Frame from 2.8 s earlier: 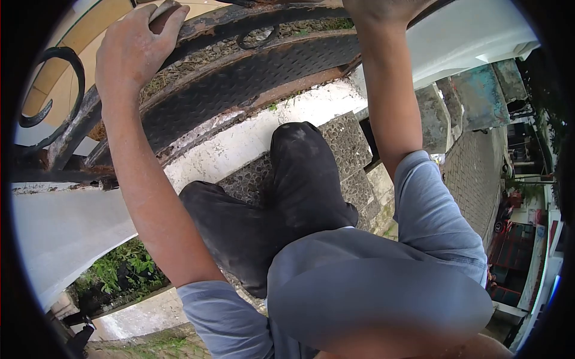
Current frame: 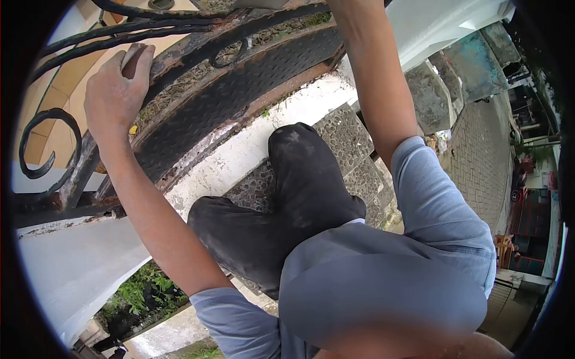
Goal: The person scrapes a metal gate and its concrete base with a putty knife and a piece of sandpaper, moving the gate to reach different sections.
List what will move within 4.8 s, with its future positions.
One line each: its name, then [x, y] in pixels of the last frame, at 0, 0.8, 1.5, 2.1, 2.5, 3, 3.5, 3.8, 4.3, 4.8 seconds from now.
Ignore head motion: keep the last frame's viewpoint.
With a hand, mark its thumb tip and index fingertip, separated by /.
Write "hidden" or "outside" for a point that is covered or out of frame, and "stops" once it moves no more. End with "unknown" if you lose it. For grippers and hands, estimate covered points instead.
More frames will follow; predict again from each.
putty knife with wooden handle: hidden [340, 75] [343, 88] [319, 68] [229, 67] [273, 30] [292, 51] [303, 42] [304, 51] [347, 21]

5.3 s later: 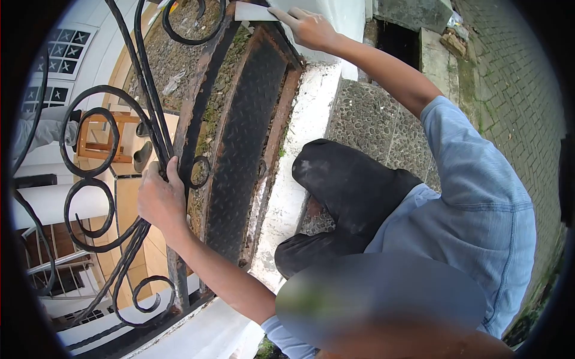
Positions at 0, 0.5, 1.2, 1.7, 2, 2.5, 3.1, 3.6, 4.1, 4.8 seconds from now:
putty knife with wooden handle: [265, 13] [278, 14] [298, 48] [309, 67] [302, 75] [299, 82] [298, 79] [302, 104] [287, 140] [263, 215]
left hand: [170, 159]/[161, 174] [172, 166]/[165, 168] [171, 165]/[166, 158] [169, 166]/[162, 154] [169, 164]/[162, 152] [168, 165]/[162, 151] [169, 165]/[161, 152] [261, 209]/[253, 200] [285, 200]/[273, 193] [256, 250]/[258, 252]
right hand: [292, 27]/[265, 14] [298, 31]/[283, 11] [296, 50]/[292, 38] [314, 78]/[315, 72] [304, 84]/[303, 76] [302, 95]/[303, 78] [300, 94]/[298, 87] [300, 107]/[298, 113] [288, 141]/[295, 142] [280, 213]/[262, 208]

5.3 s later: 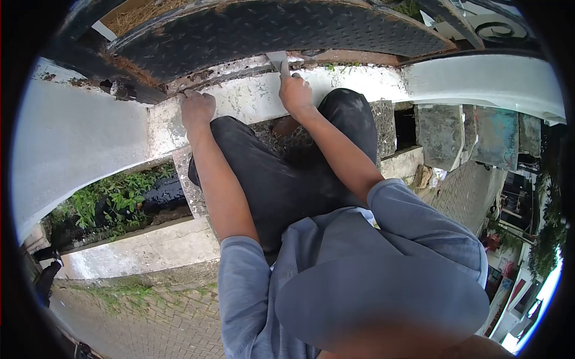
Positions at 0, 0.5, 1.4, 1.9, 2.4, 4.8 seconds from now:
putty knife with wooden handle: [281, 65] [299, 63] [337, 87] [320, 80] [313, 86] hidden
left hand: [205, 94]/[197, 99] [205, 90]/[195, 94] [238, 75]/[221, 76] [283, 83]/[276, 92] [286, 84]/[284, 95] outside
right hand: [283, 85]/[281, 63] [301, 82]/[305, 65] [336, 85]/[332, 82] [321, 79]/[315, 82] [312, 88]/[308, 89] [494, 39]/[482, 49]

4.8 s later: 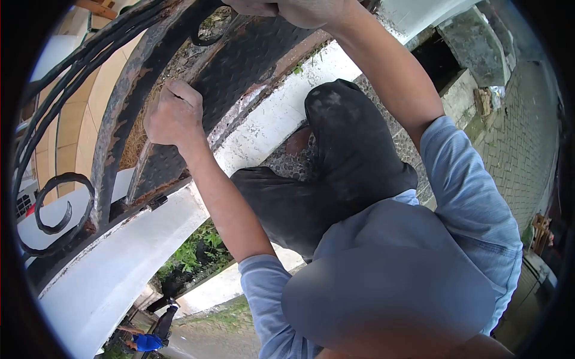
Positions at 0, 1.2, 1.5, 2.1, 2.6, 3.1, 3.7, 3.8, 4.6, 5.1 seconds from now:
putty knife with wooden handle: hidden hidden hidden [348, 92] [370, 94] [239, 119] [178, 175] [178, 179] [164, 192] [167, 194]
left hand: [167, 81]/[172, 93] [166, 85]/[172, 96] [169, 90]/[171, 96] [148, 182]/[143, 196] [173, 160]/[164, 177] [196, 168]/[209, 136] [171, 179]/[174, 170] [168, 185]/[171, 175] [155, 197]/[159, 183] [159, 198]/[163, 184]

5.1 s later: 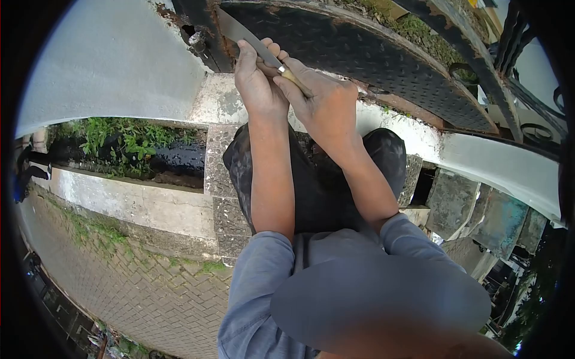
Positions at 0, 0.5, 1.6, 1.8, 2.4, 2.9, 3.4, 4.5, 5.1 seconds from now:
putty knife with wooden handle: [267, 57] [264, 56] [277, 60] [269, 47] [283, 53] [263, 59] [270, 48] [275, 56] [264, 54]
left hand: [239, 46]/[266, 43] [237, 46]/[265, 43] [248, 45]/[276, 44] [242, 32]/[274, 31] [243, 39]/[269, 36] [239, 48]/[264, 43] [240, 34]/[267, 30] [243, 37]/[269, 40] [235, 40]/[263, 41]
right hand: [282, 82]/[290, 58] [284, 88]/[288, 62] [296, 89]/[302, 64] [295, 81]/[303, 53] [290, 85]/[297, 58] [284, 86]/[285, 61] [287, 86]/[294, 57] [292, 83]/[300, 57] [284, 84]/[289, 56]

